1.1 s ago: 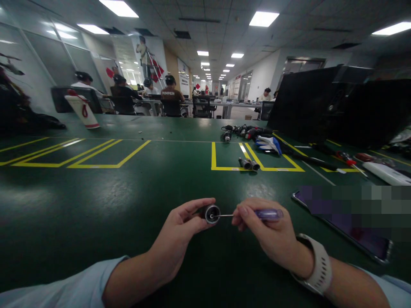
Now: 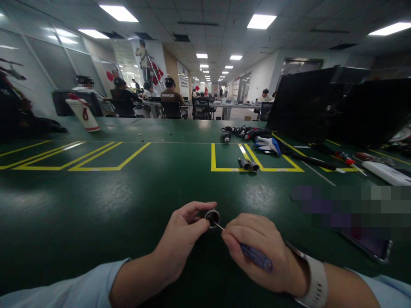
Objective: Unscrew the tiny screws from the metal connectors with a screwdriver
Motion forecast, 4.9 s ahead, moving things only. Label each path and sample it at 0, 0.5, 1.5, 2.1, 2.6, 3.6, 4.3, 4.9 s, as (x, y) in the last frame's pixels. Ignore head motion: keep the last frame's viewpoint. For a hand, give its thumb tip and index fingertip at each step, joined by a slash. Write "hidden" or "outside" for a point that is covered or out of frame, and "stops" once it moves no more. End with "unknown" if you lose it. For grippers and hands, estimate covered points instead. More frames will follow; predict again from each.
purple-handled screwdriver: (245, 248) (243, 254) (233, 194) (215, 180) (212, 183) (210, 181) (212, 183) (207, 181)
round metal connector: (212, 219) (211, 220) (196, 185) (189, 176) stops
left hand: (215, 220)/(217, 206) (213, 221)/(219, 209) (201, 191)/(203, 175) (199, 183)/(195, 178) (196, 179)/(191, 180) (198, 181)/(193, 181) stops
right hand: (228, 241)/(222, 246) (225, 245)/(219, 251) (224, 191)/(220, 194) (208, 171)/(207, 179) (203, 177)/(201, 184) (206, 176)/(204, 181) (202, 179)/(200, 184) (207, 175)/(205, 180)

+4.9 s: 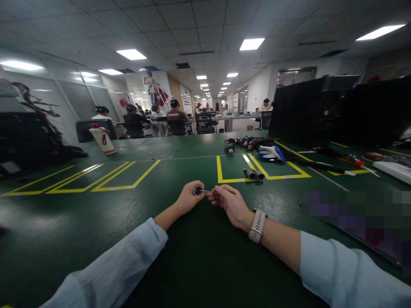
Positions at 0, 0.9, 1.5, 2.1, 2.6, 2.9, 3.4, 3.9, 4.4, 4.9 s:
purple-handled screwdriver: (216, 192) (215, 193) (218, 193) (218, 195) (219, 194) (217, 193) (217, 196) (216, 193) (215, 192) (225, 188)
left hand: (207, 194)/(203, 193) (209, 196)/(205, 195) (209, 198)/(206, 197) (210, 199)/(206, 199) (212, 201)/(206, 199) (212, 201)/(206, 200) (209, 200)/(206, 199) (209, 197)/(205, 195) (210, 196)/(205, 194) (210, 193)/(203, 192)
right hand: (215, 186)/(213, 191) (214, 187)/(212, 193) (214, 188)/(214, 194) (215, 188)/(216, 193) (218, 187)/(217, 192) (217, 186)/(217, 193) (216, 189)/(216, 197) (217, 187)/(216, 192) (216, 186)/(215, 191) (228, 180)/(225, 186)

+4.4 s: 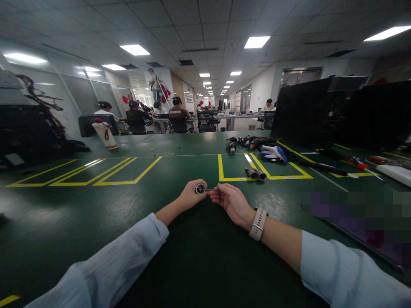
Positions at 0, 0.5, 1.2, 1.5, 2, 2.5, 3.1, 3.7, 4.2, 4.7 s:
purple-handled screwdriver: (217, 189) (227, 186) (214, 189) (211, 187) (218, 176) hidden hidden hidden (218, 188) (218, 199)
round metal connector: (200, 188) (198, 187) (205, 188) (205, 188) (208, 177) (236, 168) stops
round metal connector: (251, 174) (251, 174) (251, 174) (251, 174) (251, 174) hidden hidden hidden (211, 192) (208, 203)
left hand: (211, 194)/(206, 191) (212, 190)/(204, 189) (209, 196)/(211, 182) (208, 197)/(211, 181) (208, 189)/(204, 171) (210, 191)/(209, 175) (210, 192)/(209, 176) (210, 192)/(210, 177) (216, 207)/(218, 189) (214, 214)/(220, 197)
right hand: (218, 184)/(216, 189) (230, 178)/(227, 184) (207, 199)/(207, 191) (206, 198)/(204, 190) (213, 181)/(211, 177) (238, 166)/(237, 165) (246, 171)/(248, 168) (248, 168)/(247, 167) (219, 194)/(218, 190) (210, 203)/(214, 200)

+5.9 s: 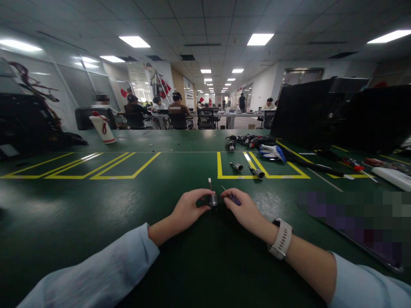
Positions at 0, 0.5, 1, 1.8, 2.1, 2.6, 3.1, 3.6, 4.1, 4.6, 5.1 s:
purple-handled screwdriver: (232, 197) (238, 201) (241, 198) (236, 207) (234, 209) (234, 208) (232, 212) (229, 215) (239, 205) stops
round metal connector: (212, 199) (207, 190) (206, 190) (209, 195) (209, 198) (208, 197) (208, 198) (208, 199) (206, 196) stops
left hand: (210, 207)/(215, 194) (207, 193)/(204, 182) (207, 194)/(206, 183) (212, 200)/(210, 189) (213, 200)/(211, 190) (211, 199)/(210, 189) (211, 200)/(210, 190) (211, 198)/(210, 190) stops
right hand: (226, 199)/(221, 197) (231, 189)/(230, 208) (229, 189)/(234, 209) (224, 199)/(226, 216) (222, 202)/(224, 219) (222, 204)/(221, 215) (221, 207)/(222, 218) (220, 211)/(218, 221) (228, 196)/(228, 214) (227, 197)/(229, 215) (231, 194)/(228, 211)

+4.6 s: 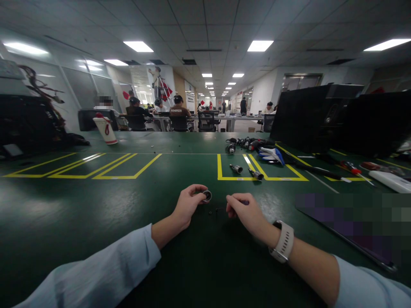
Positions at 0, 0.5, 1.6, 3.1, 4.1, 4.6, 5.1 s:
purple-handled screwdriver: (237, 204) (239, 203) (227, 215) (233, 214) (231, 213) (230, 214) (227, 216)
right hand: (227, 197)/(229, 214) (231, 193)/(228, 210) (217, 212)/(216, 221) (220, 205)/(224, 227) (220, 207)/(218, 216) (219, 208)/(217, 217) (218, 212)/(216, 220)

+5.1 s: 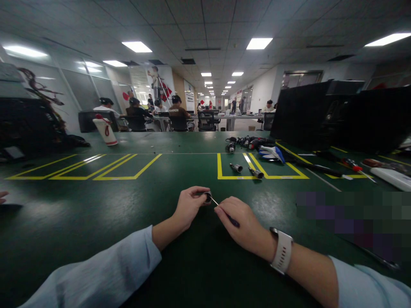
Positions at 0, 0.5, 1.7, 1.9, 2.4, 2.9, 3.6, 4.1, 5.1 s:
purple-handled screwdriver: (227, 215) (226, 214) (224, 215) (222, 213) (222, 213) (228, 200) (226, 200) (226, 200) (224, 196)
left hand: (210, 195)/(211, 190) (211, 197)/(211, 191) (212, 197)/(211, 190) (211, 196)/(210, 189) (210, 196)/(210, 189) (211, 196)/(209, 186) (208, 195)/(208, 186) (207, 194)/(207, 186) (207, 194)/(204, 185)
right hand: (218, 211)/(215, 219) (217, 211)/(216, 220) (216, 214)/(215, 221) (216, 214)/(214, 219) (216, 216)/(215, 221) (226, 192)/(219, 200) (222, 195)/(218, 200) (223, 195)/(217, 199) (226, 192)/(220, 195)

